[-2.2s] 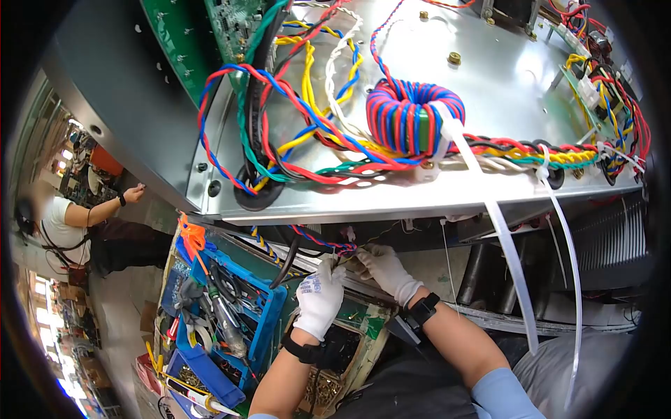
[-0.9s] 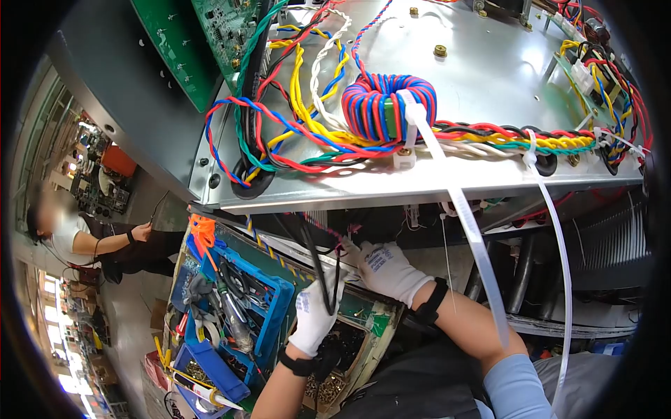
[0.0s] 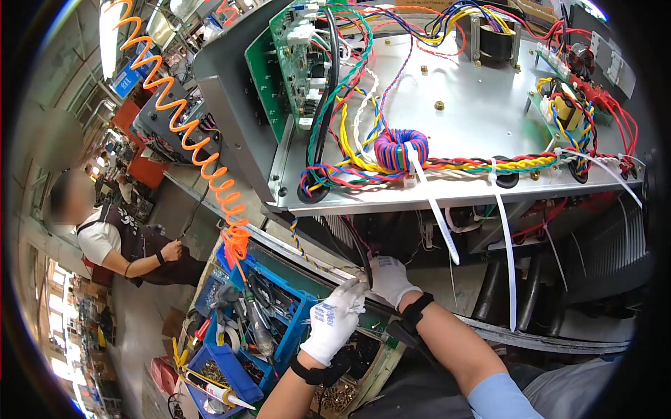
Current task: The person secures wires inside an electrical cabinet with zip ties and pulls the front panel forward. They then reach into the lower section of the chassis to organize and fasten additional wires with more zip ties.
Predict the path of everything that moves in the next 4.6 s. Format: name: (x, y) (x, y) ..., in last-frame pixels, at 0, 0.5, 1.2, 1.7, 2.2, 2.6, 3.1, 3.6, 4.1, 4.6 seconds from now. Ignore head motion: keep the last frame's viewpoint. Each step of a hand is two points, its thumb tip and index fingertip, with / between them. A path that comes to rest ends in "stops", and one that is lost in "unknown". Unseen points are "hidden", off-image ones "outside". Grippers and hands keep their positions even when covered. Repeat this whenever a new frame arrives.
yellow and blue twisted wire: (302, 251) (302, 251) (302, 251) (321, 272) (326, 268) (324, 266) (329, 268) (332, 275) (322, 268) (322, 268)
red and blue twisted wire: (360, 238) (382, 236) (388, 242) (386, 245) (386, 257) (389, 259) (391, 260) (387, 256) (367, 242) (367, 242)
black cable loop: (362, 259) (371, 269) stops
left hand: (359, 300)/(363, 286) (292, 295)/(290, 282) (378, 328)/(378, 331) (358, 306)/(361, 305) (365, 272)/(369, 273) (364, 273)/(366, 277) (365, 274)/(366, 277) (365, 275)/(368, 273) (304, 294)/(306, 285) (300, 357)/(315, 354)
right hand: (364, 277)/(368, 271) (399, 284)/(397, 260) (386, 316)/(384, 311) (412, 249)/(407, 248) (386, 230)/(386, 223) (391, 232)/(390, 224) (388, 233)/(387, 224) (374, 237)/(372, 226) (410, 252)/(409, 250) (389, 343)/(390, 339)

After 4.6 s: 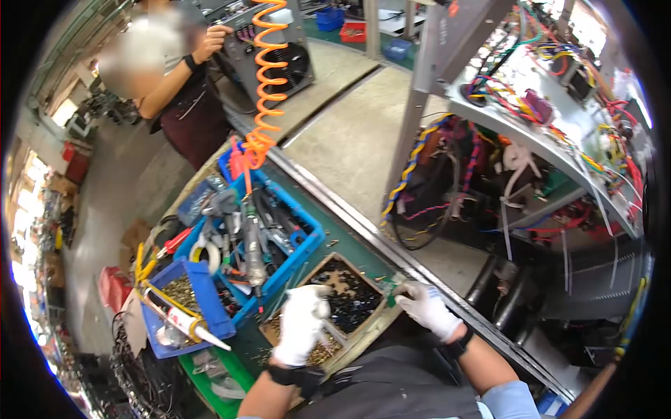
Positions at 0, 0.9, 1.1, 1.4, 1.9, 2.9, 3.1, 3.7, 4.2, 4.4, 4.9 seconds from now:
yellow and blue twisted wire: (398, 189) (398, 189) (398, 189) (389, 193) (404, 194) (393, 203) (393, 195) (393, 190) (389, 192) (392, 191) (395, 194)
red and blue twisted wire: (472, 162) (472, 162) (472, 162) (452, 181) (452, 201) (446, 206) (442, 206) (440, 220) (450, 210) (458, 209) (468, 209)
black cable loop: (430, 209) (430, 209) (430, 209) (430, 209) (430, 209) (430, 209) (430, 209) (430, 209) (430, 209) (430, 209) (452, 223)
small white zip tie: (333, 333) (392, 263) (384, 256) (386, 244) (376, 293) hidden hidden hidden hidden hidden hidden
left hand: (311, 292)/(326, 292) (401, 282)/(403, 276) (389, 272)/(389, 269) (383, 243)/(384, 245) (387, 254)/(391, 252) (401, 241)/(397, 245) (404, 234)/(397, 245) (400, 225)/(393, 233) (397, 230)/(388, 227) (395, 224)/(387, 218) (393, 224)/(388, 216)
right hand: (398, 298)/(398, 294) (406, 302)/(407, 298) (404, 295)/(405, 288) (432, 215)/(429, 212) (396, 272)/(385, 278) (441, 234)/(435, 235) (430, 207)/(426, 201) (406, 204)/(403, 197) (400, 203)/(396, 201) (417, 198)/(413, 195) (411, 225)/(412, 211)

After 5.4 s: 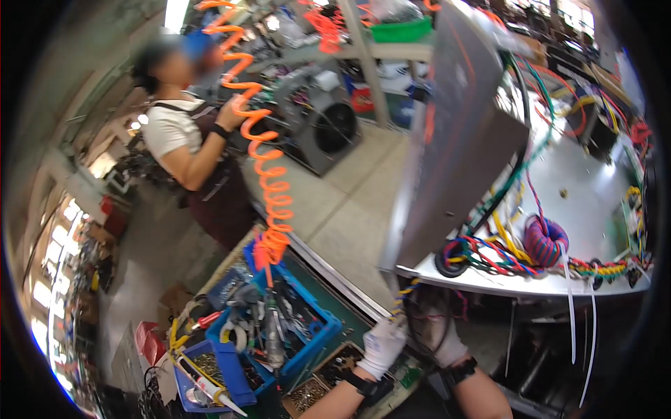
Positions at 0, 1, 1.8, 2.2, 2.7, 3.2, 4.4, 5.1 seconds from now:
yellow and blue twisted wire: (399, 305) (381, 302) (379, 300) (395, 298) (414, 303) (419, 299) (387, 304) (381, 303)
black cable loop: (432, 327) (451, 318) (445, 322) (436, 328) (437, 333) (441, 332) (436, 326) (434, 331)
left hand: (399, 324)/(401, 319) (405, 321)/(405, 311) (408, 320)/(406, 322) (398, 324)/(395, 315) (403, 324)/(399, 312) (401, 323)/(398, 312) (412, 336)/(412, 333) (412, 339)/(408, 335)
right hand: (419, 303)/(416, 293) (415, 320)/(416, 312) (420, 318)/(418, 296) (414, 324)/(411, 305) (414, 315)/(413, 309) (415, 314)/(412, 308) (412, 305)/(415, 299) (411, 316)/(415, 296)

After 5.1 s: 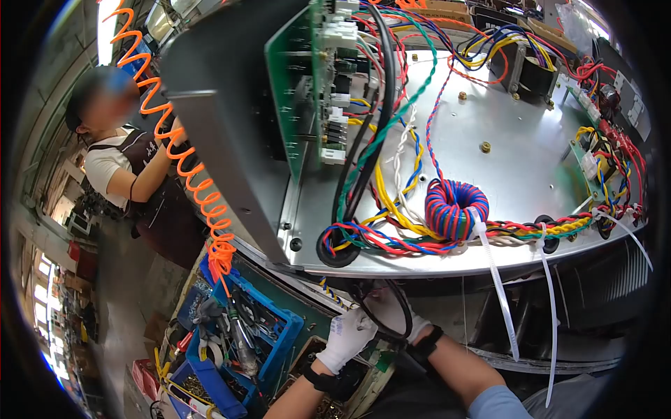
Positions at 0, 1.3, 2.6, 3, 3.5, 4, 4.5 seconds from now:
yellow and blue twisted wire: (330, 293) (301, 289) (319, 297) (319, 297) (319, 297) (319, 297) (310, 288)
black cable loop: (389, 312) (371, 308) (369, 308) (369, 308) (369, 308) (369, 308) (366, 294)
small white zip tie: hidden hidden (316, 389) (314, 397) (339, 390) (347, 353) (354, 314)
left hand: (370, 324)/(365, 321) (327, 324)/(323, 301) (269, 339)/(298, 327) (265, 339)/(287, 330) (331, 364)/(335, 338) (346, 334)/(338, 314) (353, 305)/(355, 284)
right hand: (363, 301)/(363, 280) (374, 360)/(379, 318) (330, 404)/(338, 395) (328, 404)/(323, 407) (351, 349)/(349, 358) (371, 306)/(376, 284) (354, 297)/(355, 286)

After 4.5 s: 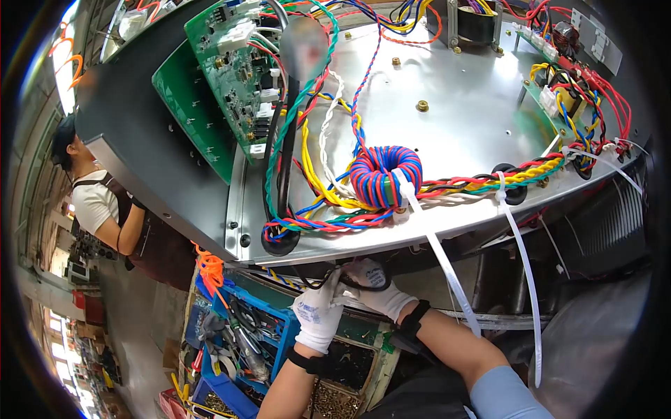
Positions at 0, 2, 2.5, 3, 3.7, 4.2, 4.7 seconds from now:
yellow and blue twisted wire: (281, 281) hidden (304, 279) (302, 291) stops
left hand: (341, 291)/(338, 270) (330, 296)/(330, 294) (333, 294)/(333, 295) (349, 338)/(351, 322) (357, 385)/(365, 378) (359, 396)/(363, 384) (352, 394)/(359, 381)
right hand: (344, 284)/(344, 273) (361, 269)/(353, 264) (361, 265)/(360, 272) (394, 337)/(385, 332) (404, 374)/(410, 375) (394, 316)/(394, 287) (304, 266)/(314, 248)

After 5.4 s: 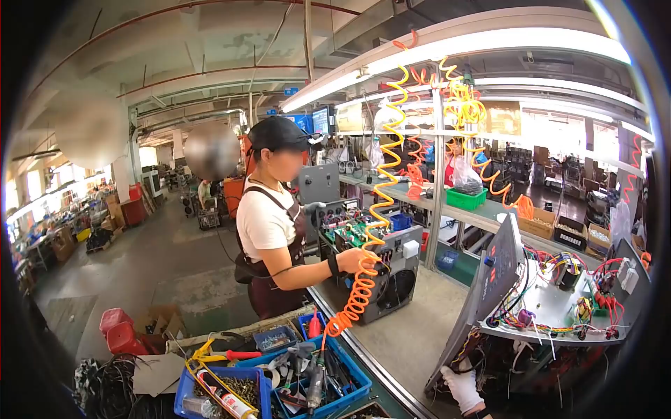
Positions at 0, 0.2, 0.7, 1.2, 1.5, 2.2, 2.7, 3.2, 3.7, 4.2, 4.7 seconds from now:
small white zip tie: hidden hidden hidden hidden hidden (385, 306) (410, 397) (420, 411) (416, 406) hidden hidden

